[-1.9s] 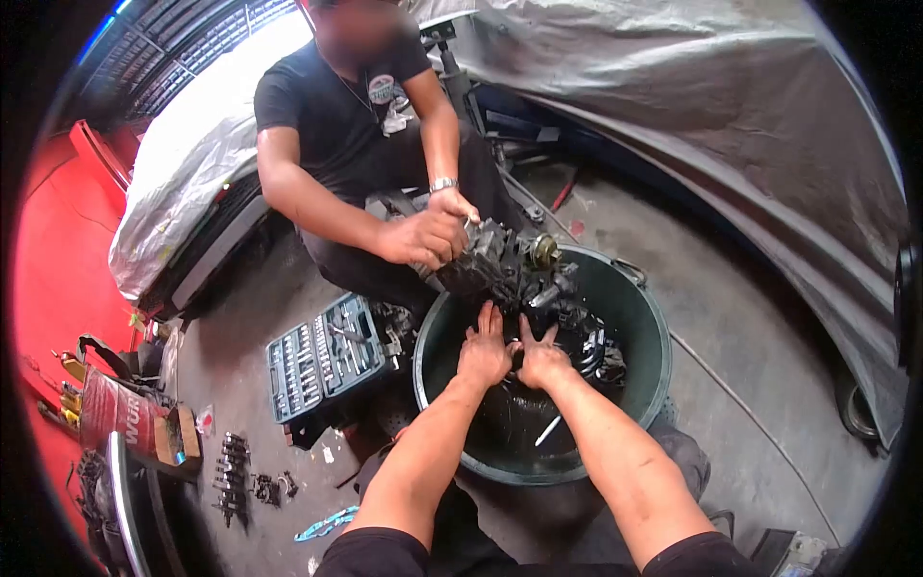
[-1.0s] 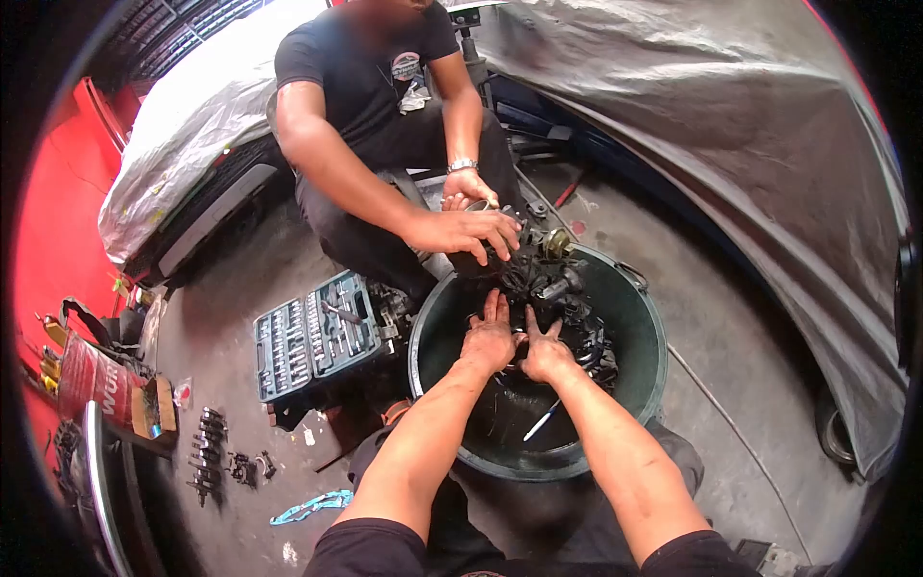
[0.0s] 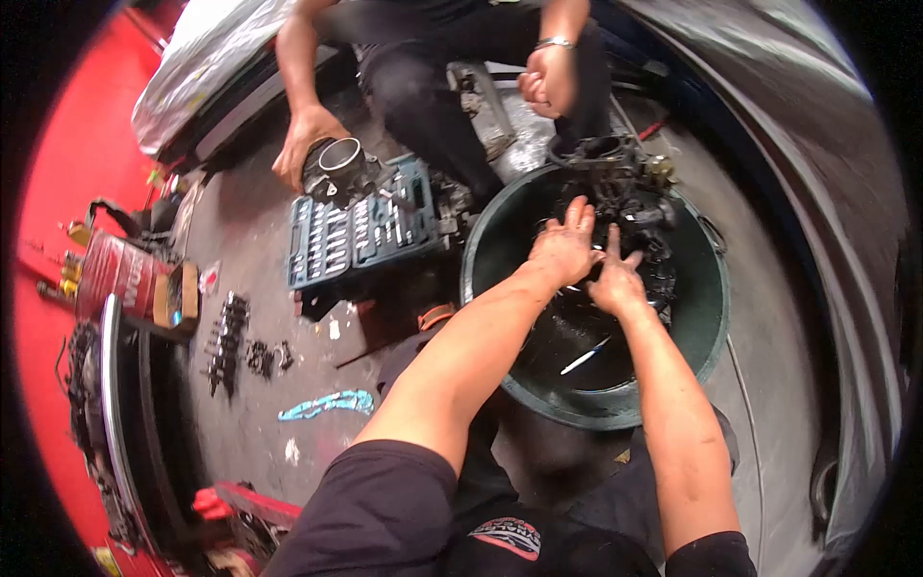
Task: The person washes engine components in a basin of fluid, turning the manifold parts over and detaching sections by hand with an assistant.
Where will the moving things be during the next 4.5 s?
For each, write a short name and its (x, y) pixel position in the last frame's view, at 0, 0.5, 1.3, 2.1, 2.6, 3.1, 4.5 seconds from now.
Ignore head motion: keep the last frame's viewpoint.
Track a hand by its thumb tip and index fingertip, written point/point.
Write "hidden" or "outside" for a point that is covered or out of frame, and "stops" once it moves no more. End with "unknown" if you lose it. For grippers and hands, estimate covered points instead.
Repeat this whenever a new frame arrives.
black intake manifold: (620, 216) (617, 220) (615, 233) (625, 249) (610, 256) (589, 274) (603, 285)
left hand: (598, 257)/(585, 208) (597, 255)/(583, 209) (586, 261)/(577, 214) (589, 292)/(601, 255) (592, 335)/(577, 300) (597, 408)/(600, 380) (595, 436)/(611, 401)
right hand: (592, 287)/(618, 225) (585, 286)/(618, 224) (639, 219)/(659, 195) (673, 189)/(694, 206) (662, 217)/(674, 218) (653, 245)/(658, 234) (676, 259)/(667, 257)

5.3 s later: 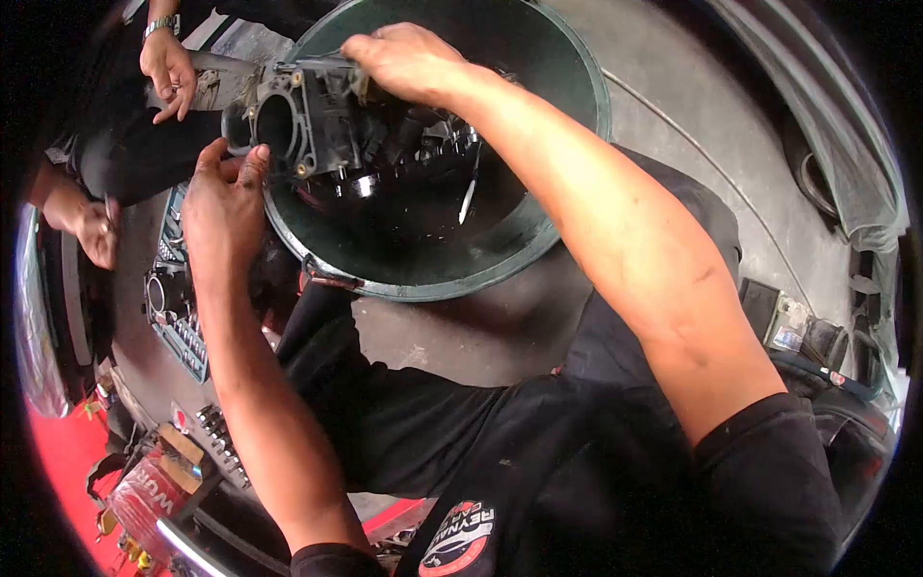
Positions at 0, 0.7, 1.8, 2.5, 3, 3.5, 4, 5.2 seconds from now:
black intake manifold: (346, 123) (367, 132) (352, 100) (405, 51) (405, 61) (393, 70) (384, 91) (383, 103)
left hand: (262, 146)/(224, 145) (255, 128)/(232, 128) (341, 173)/(309, 169) (398, 99)/(328, 80) (393, 116)/(343, 87) (377, 133)/(339, 93) (361, 150)/(356, 161) (337, 159)/(341, 150)
right hand: (350, 47)/(368, 58) (316, 36)/(339, 62) (355, 5)/(390, 3) outside outside/(464, 6) (397, 27)/outside (382, 54)/(423, 15) (422, 142)/(423, 116)

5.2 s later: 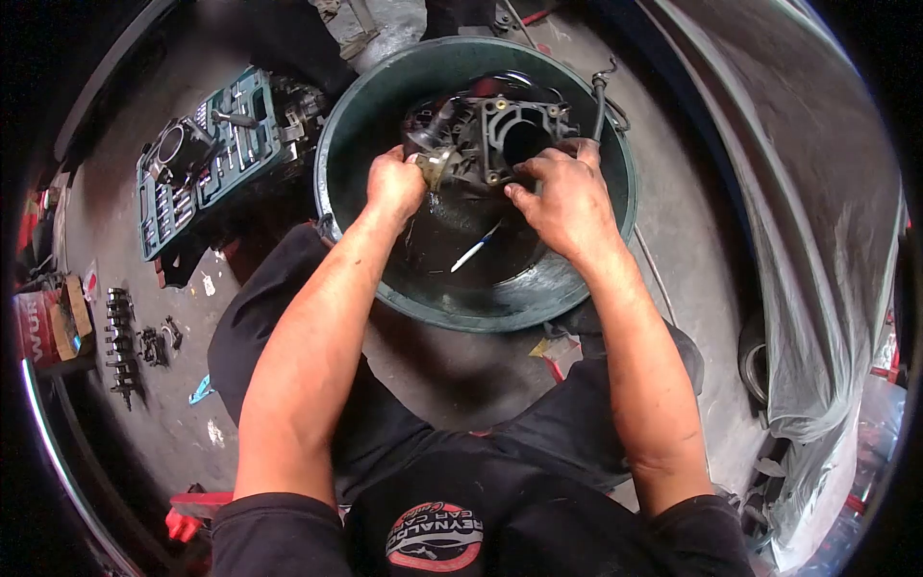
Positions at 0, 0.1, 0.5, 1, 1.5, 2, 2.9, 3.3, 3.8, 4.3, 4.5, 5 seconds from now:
black intake manifold: (490, 141) (488, 142) (482, 140) (472, 144) (497, 152) (496, 155) (496, 157) (491, 151) (506, 152) (502, 158) (511, 161) (503, 156)
left hand: (413, 155)/(419, 150) (412, 156)/(418, 145) (394, 163)/(396, 140) (392, 154)/(393, 137) (400, 156)/(401, 135) (398, 101)/(406, 127) (432, 135)/(417, 102) (426, 128)/(413, 103) (406, 168)/(426, 143) (445, 150)/(427, 122) (460, 150)/(432, 121) (452, 146)/(429, 123)
right hand: (514, 191)/(524, 173) (520, 190)/(523, 173) (518, 156)/(540, 112) (532, 132)/(534, 122) (560, 149)/(556, 136) (573, 157)/(564, 149) (557, 156)/(555, 153) (565, 145)/(563, 139) (595, 154)/(588, 167) (674, 94)/(655, 98) (749, 106)/(741, 101) (682, 107)/(671, 87)

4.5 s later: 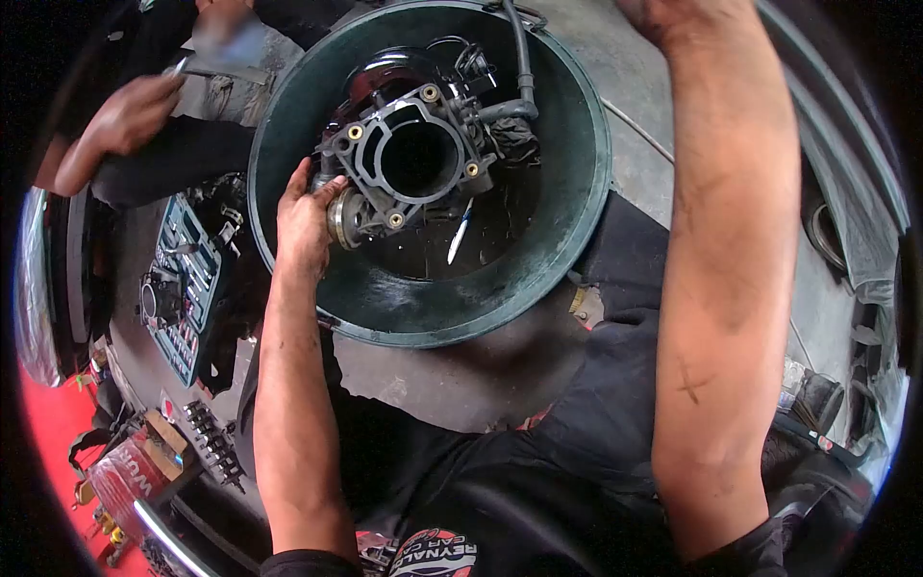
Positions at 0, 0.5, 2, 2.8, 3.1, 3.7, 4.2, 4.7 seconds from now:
black intake manifold: (411, 144) (406, 141) (385, 160) (404, 146) (413, 149) (434, 160) (408, 155) (400, 148)
left hand: (341, 176)/(311, 158) (335, 175)/(314, 159) (357, 183)/(316, 172) (328, 183)/(309, 167) (336, 191)/(337, 168) (352, 194)/(344, 172) (341, 207)/(344, 184) (341, 213)/(339, 184)
right hand: outside outside (475, 164)/(482, 158) (474, 411)/(470, 374) (492, 394)/(495, 343) (480, 405)/(481, 355) (478, 417)/(477, 365) (456, 411)/(457, 360)

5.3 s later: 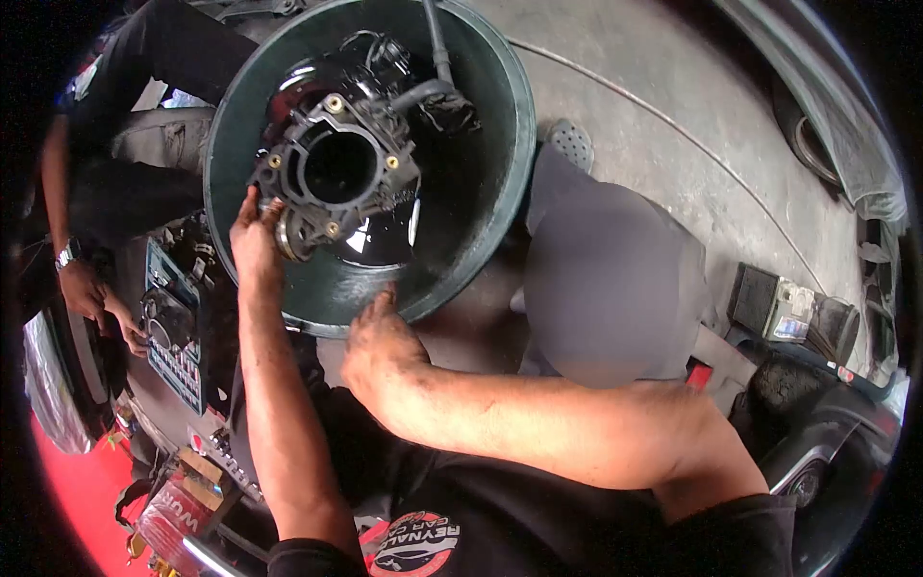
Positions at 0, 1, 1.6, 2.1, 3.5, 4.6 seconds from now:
black intake manifold: (340, 149) (331, 149) (307, 141) (330, 143) (313, 150) (342, 159)
left hand: (277, 198)/(256, 189) (265, 201)/(265, 181) (264, 213)/(266, 196) (267, 202)/(254, 192) (284, 239)/(276, 214) (276, 204)/(258, 188)
right hand: (382, 375)/(369, 337) (347, 342)/(333, 292) (343, 326)/(326, 280) (355, 339)/(344, 295) (350, 348)/(333, 302) (356, 345)/(341, 301)

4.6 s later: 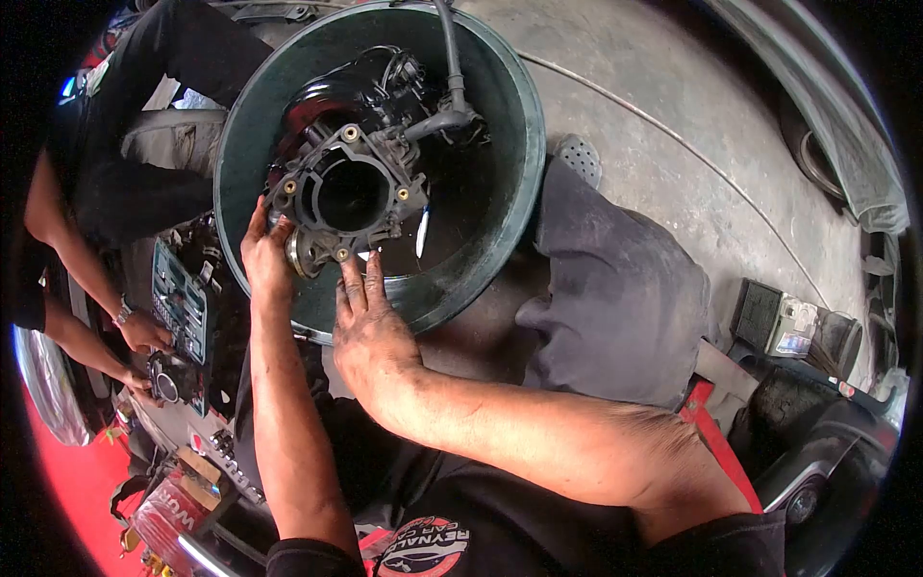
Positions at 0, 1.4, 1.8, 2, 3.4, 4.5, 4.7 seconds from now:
black intake manifold: (353, 170) (310, 194) (306, 203) (301, 196) (283, 205) (276, 188) (285, 179)
left hand: (287, 213)/(270, 195) (288, 204)/(261, 200) (290, 204)/(264, 198) (290, 188)/(271, 184) (254, 191)/(262, 180) (267, 176)/(261, 175) (275, 176)/(270, 170)
right hand: (364, 356)/(350, 312) (351, 261)/(368, 234) (339, 288)/(359, 264) (343, 271)/(360, 248) (337, 265)/(339, 254) (332, 248)/(332, 254) (326, 237)/(325, 243)

